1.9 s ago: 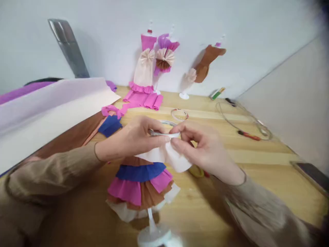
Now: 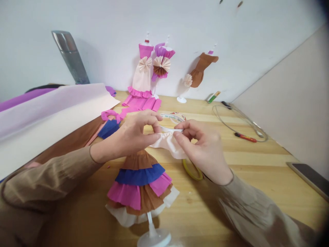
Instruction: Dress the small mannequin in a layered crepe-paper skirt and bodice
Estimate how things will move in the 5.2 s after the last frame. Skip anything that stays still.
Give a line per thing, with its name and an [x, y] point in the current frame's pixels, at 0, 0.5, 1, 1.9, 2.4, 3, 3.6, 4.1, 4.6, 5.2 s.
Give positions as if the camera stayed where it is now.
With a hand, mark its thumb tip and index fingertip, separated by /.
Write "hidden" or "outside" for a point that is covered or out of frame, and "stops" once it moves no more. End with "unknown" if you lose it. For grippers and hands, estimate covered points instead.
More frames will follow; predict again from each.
cream pleated crepe-paper piece: [169, 143] [165, 149] [159, 147] [167, 141] [166, 149] [165, 160] [169, 146] [173, 141] [174, 154] [177, 161]
white tape roll: [171, 122] [166, 124] [164, 127] [165, 114] [172, 133] [174, 136] [178, 127] [181, 118] [187, 129] [189, 138]
red and yellow handled scissors: [193, 169] [193, 169] [193, 169] [193, 169] [193, 169] [193, 169] [189, 160] [209, 162] [212, 164] [215, 168]
left hand: [156, 134]/[157, 137] [156, 137]/[151, 137] [154, 132]/[147, 132] [153, 131]/[149, 131] unknown
right hand: [176, 133]/[176, 133] [180, 130]/[169, 126] [184, 138]/[173, 107] [194, 159]/[186, 150] [197, 141]/[182, 129] [191, 143]/[179, 135] [193, 160]/[183, 147] [215, 174]/[191, 155] unknown

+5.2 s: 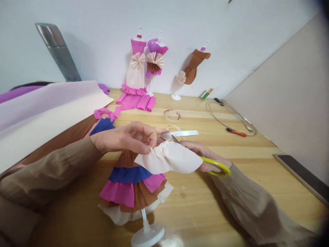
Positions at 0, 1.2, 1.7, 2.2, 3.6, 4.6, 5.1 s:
cream pleated crepe-paper piece: [168, 157] [168, 159] [159, 152] [158, 151] [144, 134] [153, 154] [153, 142]
white tape roll: [180, 134] [179, 134] [164, 127] [163, 123] hidden hidden [151, 125]
red and yellow handled scissors: [205, 162] [205, 165] [184, 158] [181, 161] [171, 178] stops
left hand: [155, 156]/[148, 153] [153, 154]/[146, 150] [152, 149]/[145, 148] [148, 149]/[144, 148] [138, 126]/[132, 123] [142, 141]/[137, 139] [137, 132]/[145, 127]
right hand: [199, 167]/[177, 158] [186, 164]/[177, 156] [174, 163]/[169, 146] [180, 155]/[174, 143] [174, 138]/[168, 138] [155, 137]/[160, 138] [158, 131]/[163, 138]

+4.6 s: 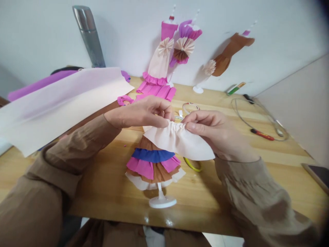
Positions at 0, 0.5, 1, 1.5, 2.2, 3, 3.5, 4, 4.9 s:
cream pleated crepe-paper piece: [178, 139] [178, 130] [177, 130] [176, 130] [181, 126] [174, 106] [175, 112] [172, 114] [166, 118]
left hand: [170, 127]/[165, 125] [162, 120]/[171, 116] [166, 113]/[166, 120] [163, 112]/[166, 119] [176, 119]/[180, 117] [166, 106]/[163, 112] [168, 108]/[158, 116] [164, 111]/[154, 120] [164, 109]/[161, 110]
right hand: [183, 125]/[185, 127] [185, 120]/[188, 128] [182, 122]/[186, 130] [182, 122]/[185, 129] [186, 112]/[184, 116] [201, 108]/[168, 105] [194, 112]/[165, 109] [186, 120]/[161, 115] [189, 114]/[189, 112]

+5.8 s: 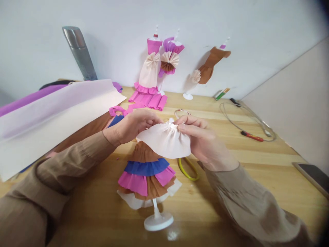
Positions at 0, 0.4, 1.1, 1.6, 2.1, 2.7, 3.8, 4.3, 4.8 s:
cream pleated crepe-paper piece: [167, 140] [163, 144] [163, 146] [166, 144] [191, 155] [192, 160] [179, 246] [170, 231] outside
left hand: [160, 116]/[161, 126] [168, 129]/[163, 133] [166, 130]/[164, 134] [168, 122]/[170, 131] [148, 186]/[163, 188] [158, 215]/[174, 185] [150, 169]/[151, 182] [149, 164]/[153, 173] [148, 165]/[152, 171]
right hand: [175, 127]/[177, 128] [168, 130]/[172, 130] [169, 130]/[172, 132] [172, 131]/[176, 133] [202, 133]/[205, 132] [204, 142]/[206, 138] [168, 201]/[172, 198] [166, 203]/[170, 186] [165, 217]/[175, 217]

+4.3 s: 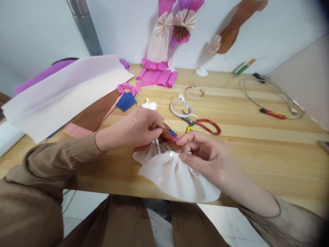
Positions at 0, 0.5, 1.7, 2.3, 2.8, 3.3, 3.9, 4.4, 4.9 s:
cream pleated crepe-paper piece: [177, 178] [180, 193] [161, 163] [165, 159] [156, 154] [155, 154] [157, 154] stops
right hand: [174, 157]/[178, 146] [173, 166]/[182, 166] [169, 149]/[168, 147] [170, 144]/[170, 143] [164, 142]/[165, 141] [160, 139]/[161, 138] [160, 139]/[167, 138] [161, 141]/[170, 140] [161, 142]/[169, 141]

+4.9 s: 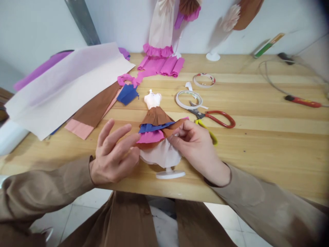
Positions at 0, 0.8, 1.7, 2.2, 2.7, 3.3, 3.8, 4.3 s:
left hand: [134, 148]/[135, 158] [138, 151]/[149, 133] [143, 164]/[143, 161] [135, 147]/[139, 148] [147, 151]/[149, 130] [145, 135]/[150, 129] [145, 134]/[146, 138] [146, 134]/[145, 140]
right hand: [165, 137]/[174, 136] [167, 134]/[169, 139] [168, 134]/[170, 140] [167, 135]/[171, 141] [166, 135]/[169, 140] [164, 136]/[167, 139] [162, 136]/[168, 139] [163, 138]/[166, 143]

